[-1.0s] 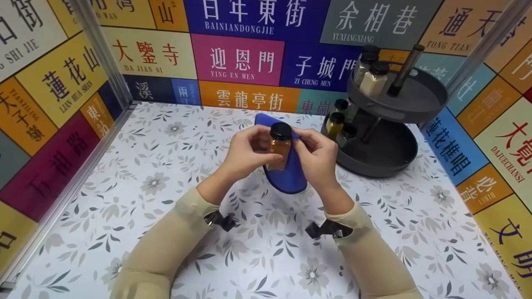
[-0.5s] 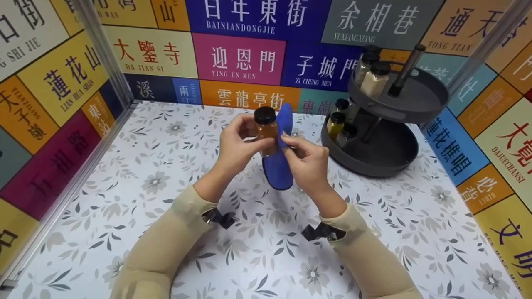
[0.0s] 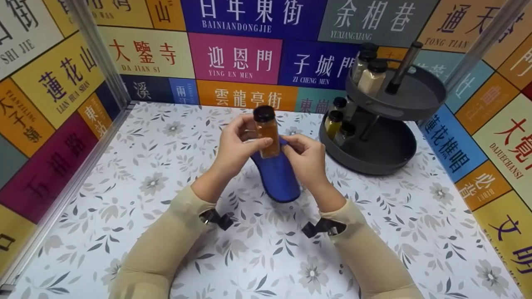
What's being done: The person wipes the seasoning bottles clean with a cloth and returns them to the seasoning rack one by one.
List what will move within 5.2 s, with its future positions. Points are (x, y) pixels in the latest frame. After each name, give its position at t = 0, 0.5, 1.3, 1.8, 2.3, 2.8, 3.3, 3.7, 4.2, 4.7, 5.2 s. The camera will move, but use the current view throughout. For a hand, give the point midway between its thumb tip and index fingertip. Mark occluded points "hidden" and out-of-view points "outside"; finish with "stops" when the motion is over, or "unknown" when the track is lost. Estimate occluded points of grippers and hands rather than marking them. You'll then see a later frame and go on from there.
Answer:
amber seasoning bottle with black cap: (267, 132) (284, 151) (257, 125) (280, 148) (260, 129) (268, 137) (272, 148) (263, 129) (270, 135) (276, 143) (269, 136)
blue cloth: (277, 169) (296, 155) (268, 160) (292, 159) (272, 166) (281, 163) (284, 166) (275, 166) (286, 163) (290, 160) (280, 166)
left hand: (272, 125) (289, 144) (263, 118) (285, 138) (268, 120) (275, 130) (281, 139) (269, 120) (276, 128) (281, 138) (273, 132)
right hand: (286, 137) (303, 125) (278, 142) (297, 129) (279, 141) (286, 137) (292, 131) (284, 137) (289, 135) (295, 128) (295, 130)

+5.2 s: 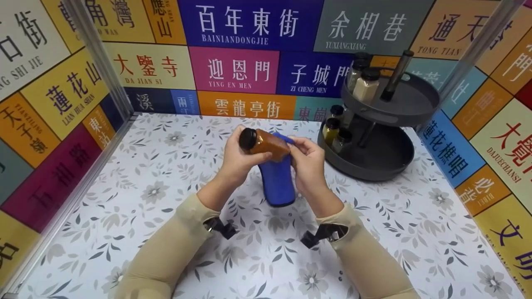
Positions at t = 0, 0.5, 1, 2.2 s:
amber seasoning bottle with black cap: (265, 144) (262, 143) (264, 143) (265, 156)
blue cloth: (277, 173) (283, 176) (277, 180) (265, 193)
left hand: (270, 140) (267, 143) (268, 144) (271, 154)
right hand: (291, 137) (296, 137) (290, 142) (356, 159)

